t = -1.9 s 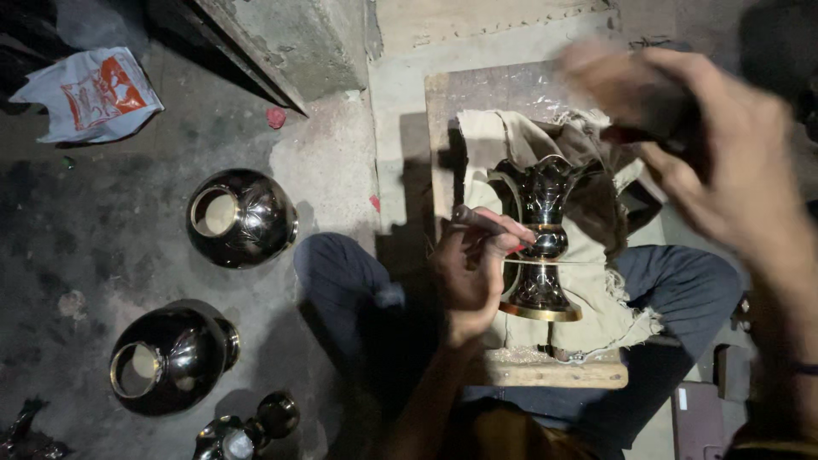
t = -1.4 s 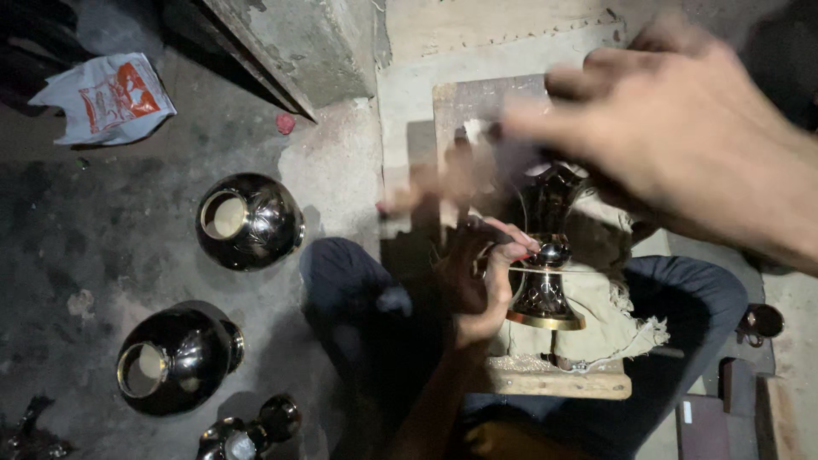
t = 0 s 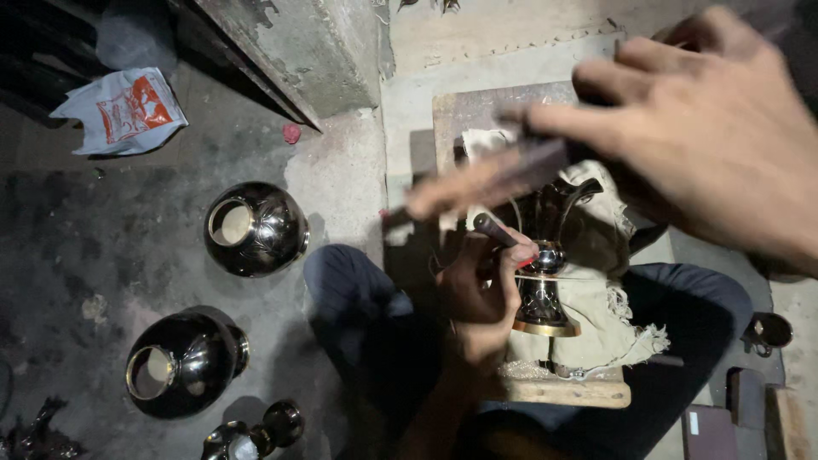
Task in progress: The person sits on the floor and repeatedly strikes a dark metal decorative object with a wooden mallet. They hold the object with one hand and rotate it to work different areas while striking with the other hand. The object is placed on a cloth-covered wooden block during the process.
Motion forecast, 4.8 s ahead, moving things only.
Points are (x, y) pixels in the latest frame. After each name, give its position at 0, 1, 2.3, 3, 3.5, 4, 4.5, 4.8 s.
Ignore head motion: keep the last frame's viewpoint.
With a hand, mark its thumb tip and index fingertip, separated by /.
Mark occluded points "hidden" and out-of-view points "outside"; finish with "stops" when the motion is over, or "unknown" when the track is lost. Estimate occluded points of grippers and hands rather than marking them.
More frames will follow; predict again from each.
wooden mallet stick: (518, 169) (729, 164) (605, 165) (622, 163) (668, 192) (698, 215) (751, 177) (663, 192)
metal chisel: (498, 234) (558, 236) (522, 235) (538, 234) (569, 228) (593, 238) (573, 235) (572, 238)
left hand: (512, 244)/(516, 242) (548, 245)/(563, 233) (539, 250)/(529, 247) (545, 233)/(546, 229) (553, 246)/(575, 219) (567, 253)/(589, 238) (545, 260)/(574, 243) (550, 253)/(570, 245)
right hand: (638, 143)/(544, 117) (695, 208)/(680, 110) (681, 193)/(624, 122) (677, 186)/(632, 117) (744, 217)/(706, 153) (739, 257)/(706, 175) (747, 231)/(765, 141) (709, 224)/(688, 144)

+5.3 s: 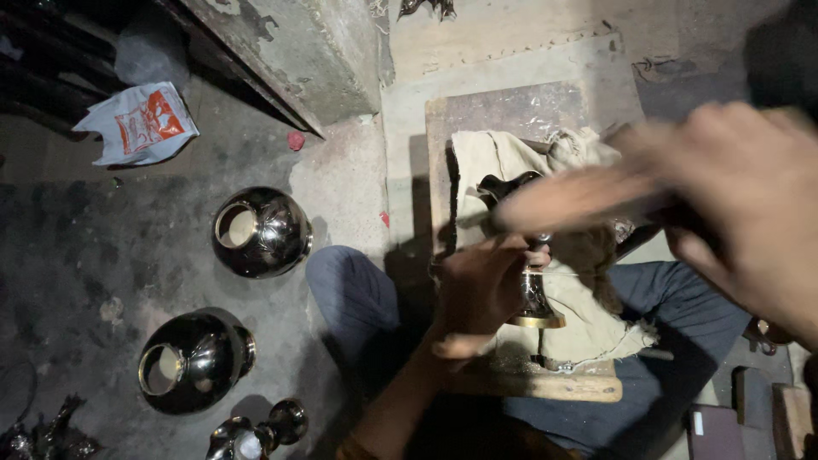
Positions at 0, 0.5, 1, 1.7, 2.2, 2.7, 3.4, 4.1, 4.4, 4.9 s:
black metal vase with fluted rim and brass base: (532, 258) (532, 258) (532, 258) (532, 258) (532, 258) (532, 258) (532, 258) (518, 266) (540, 298) (535, 221)
wooden mallet stick: (594, 195) (707, 219) (780, 231) (786, 280) (701, 298) (730, 339) (760, 339) hidden hidden hidden
metal chisel: (537, 240) (543, 224) (588, 230) (613, 243) (626, 261) (626, 284) (497, 187) (456, 286) (478, 276) (466, 325)
left hand: (534, 252)/(536, 253) (545, 239)/(554, 237) (562, 251)/(578, 225) (580, 261)/(618, 232) (584, 264)/(658, 242) (576, 281)/(634, 275) (505, 212)/(515, 174) (471, 310)/(471, 282) (482, 305)/(482, 265) (463, 336)/(486, 313)
right hand: (675, 196)/(637, 136) (718, 266)/(728, 182) (716, 269)/(760, 205) (718, 311)/(773, 240) (683, 335)/(745, 277) (635, 348)/(733, 317) (702, 341)/(776, 342) (539, 200)/(544, 155) (559, 239)/(557, 201) (556, 250)/(525, 241)

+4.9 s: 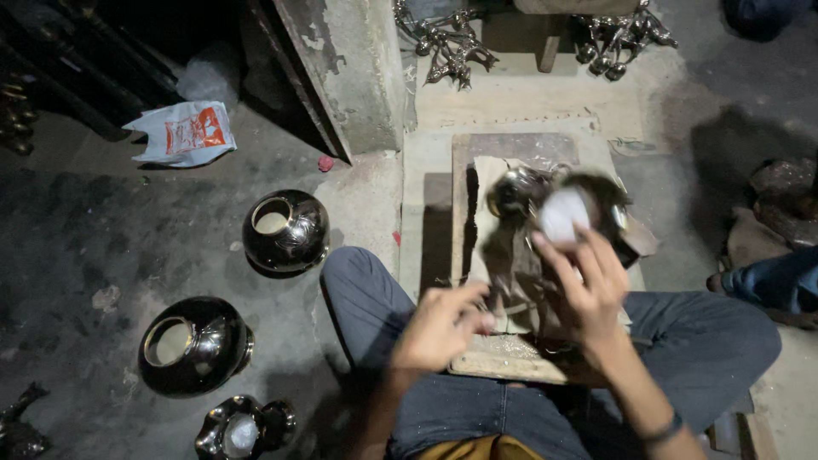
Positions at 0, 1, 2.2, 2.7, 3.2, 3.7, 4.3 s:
black metal vase with fluted rim and brass base: (552, 208) (575, 242) (535, 260) (536, 257) (537, 257) (537, 257) (532, 271)
metal chisel: (487, 299) (523, 340) (509, 296) (457, 228) (489, 265) (560, 260) (551, 261)
thin wire loop: (524, 261) (524, 261) (522, 262) (502, 226) stops
left hand: (484, 308)/(505, 290) (526, 359)/(522, 345) (515, 310)/(533, 299) (471, 248)/(467, 232) (525, 253)/(526, 233) (478, 290)/(480, 274) (487, 327)/(491, 304)
right hand: (562, 246)/(541, 229) (591, 322)/(656, 267) (565, 281)/(567, 268) (565, 313)/(553, 278) (590, 290)/(579, 254) (552, 279)/(542, 263) (546, 289)/(538, 278)

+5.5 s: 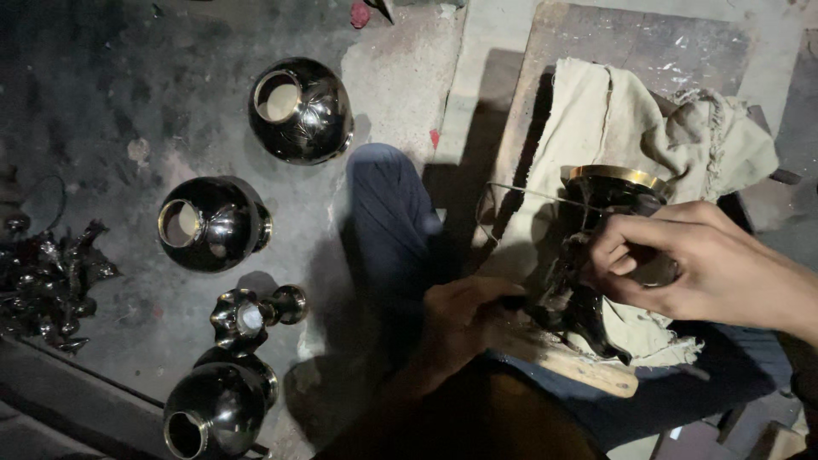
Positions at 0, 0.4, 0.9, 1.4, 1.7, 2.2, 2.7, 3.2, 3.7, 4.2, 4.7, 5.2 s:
wooden mallet stick: hidden hidden hidden hidden hidden hidden hidden hidden hidden hidden (777, 371) (812, 253)
metal chisel: (620, 230) (600, 234) (595, 237) (591, 239) (590, 241) (608, 237) (642, 223) (650, 258) (605, 197) (642, 232) (687, 264) (689, 258)
left hand: (507, 303)/(514, 286) (491, 294)/(512, 282) (479, 295)/(508, 280) (478, 292)/(505, 282) (477, 295)/(506, 283) (480, 303)/(514, 286) (497, 307)/(521, 291) (602, 278)/(631, 236) (615, 231)/(638, 169) (632, 269)/(660, 221) (642, 278)/(714, 237) (647, 274)/(689, 237)
right hand: (621, 293)/(608, 273) (609, 295)/(606, 268) (608, 292)/(592, 240) (597, 291)/(605, 267) (607, 295)/(613, 274) (605, 288)/(596, 274) (612, 291)/(607, 282) (666, 294)/(677, 226) (746, 285)/(739, 293) (664, 302)/(651, 290) (742, 357)/(765, 357) (754, 274)/(759, 270)

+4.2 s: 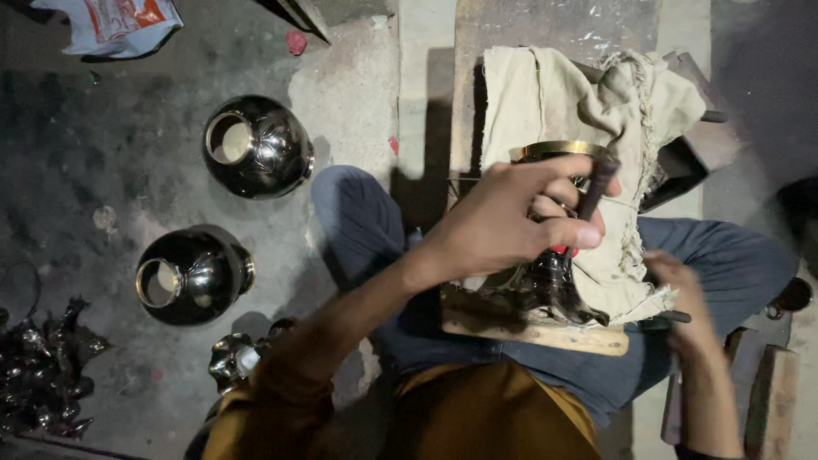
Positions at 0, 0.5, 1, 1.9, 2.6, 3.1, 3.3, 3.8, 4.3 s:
wooden mallet stick: hidden (759, 298) (761, 180) (774, 207) (690, 161) (725, 180) (714, 196) (732, 249) (749, 276)
metal chisel: (592, 195) (644, 217) (643, 211) (646, 207) (616, 195) (628, 205) (636, 209) (654, 245) (656, 255)
left hand: (589, 233)/(607, 181) (606, 239)/(662, 185) (609, 234)/(639, 190) (624, 234)/(650, 180) (610, 232)/(612, 189) (602, 242)/(614, 201) (610, 242)/(620, 199) (617, 270)/(659, 226) (622, 279)/(672, 232)
right hand: (640, 256)/(627, 247) (723, 292)/(745, 287) (713, 211)/(720, 206) (724, 193)/(728, 226) (664, 207)/(659, 135) (698, 204)/(738, 143) (687, 230)/(719, 163) (708, 271)/(764, 219) (699, 301)/(751, 271)

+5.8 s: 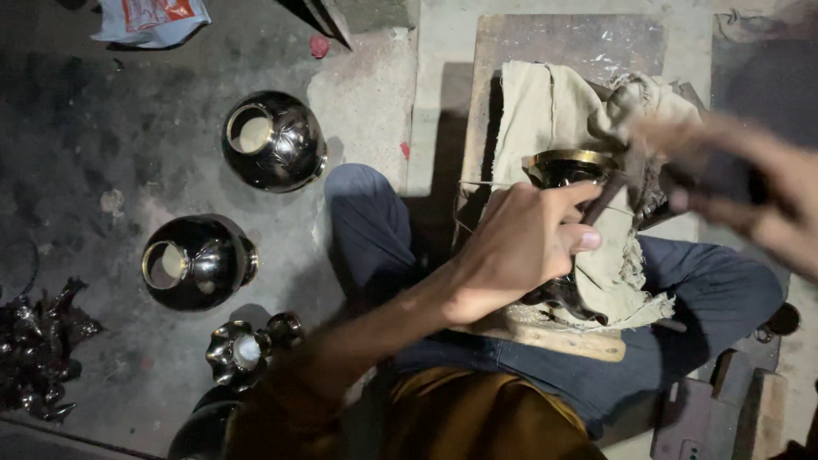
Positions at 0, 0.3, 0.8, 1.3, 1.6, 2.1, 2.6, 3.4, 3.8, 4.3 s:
wooden mallet stick: (703, 160) (647, 121) (665, 133) (772, 184) (774, 224) (777, 289) (783, 269) (793, 232) (725, 195) (617, 147)
metal chisel: (601, 204) (563, 203) (557, 210) (624, 218) (625, 217) (636, 227) (646, 247) (626, 224) (613, 216) (547, 203)
left hand: (590, 232)/(593, 187) (568, 228)/(554, 189) (571, 225)/(558, 181) (604, 246)/(617, 199) (602, 245)/(615, 199) (613, 254)/(630, 215) (609, 272)/(647, 241) (599, 252)/(624, 213) (588, 238)/(599, 205) (556, 227)/(545, 196)
right hand: (692, 198)/(688, 122) (673, 175)/(630, 115) (678, 179)/(637, 112) (699, 224)/(714, 218) (722, 212)/(727, 213) (743, 262)/(747, 271) (741, 297)/(753, 291) (740, 275)/(762, 243) (692, 229)/(693, 168) (693, 164)/(614, 112)

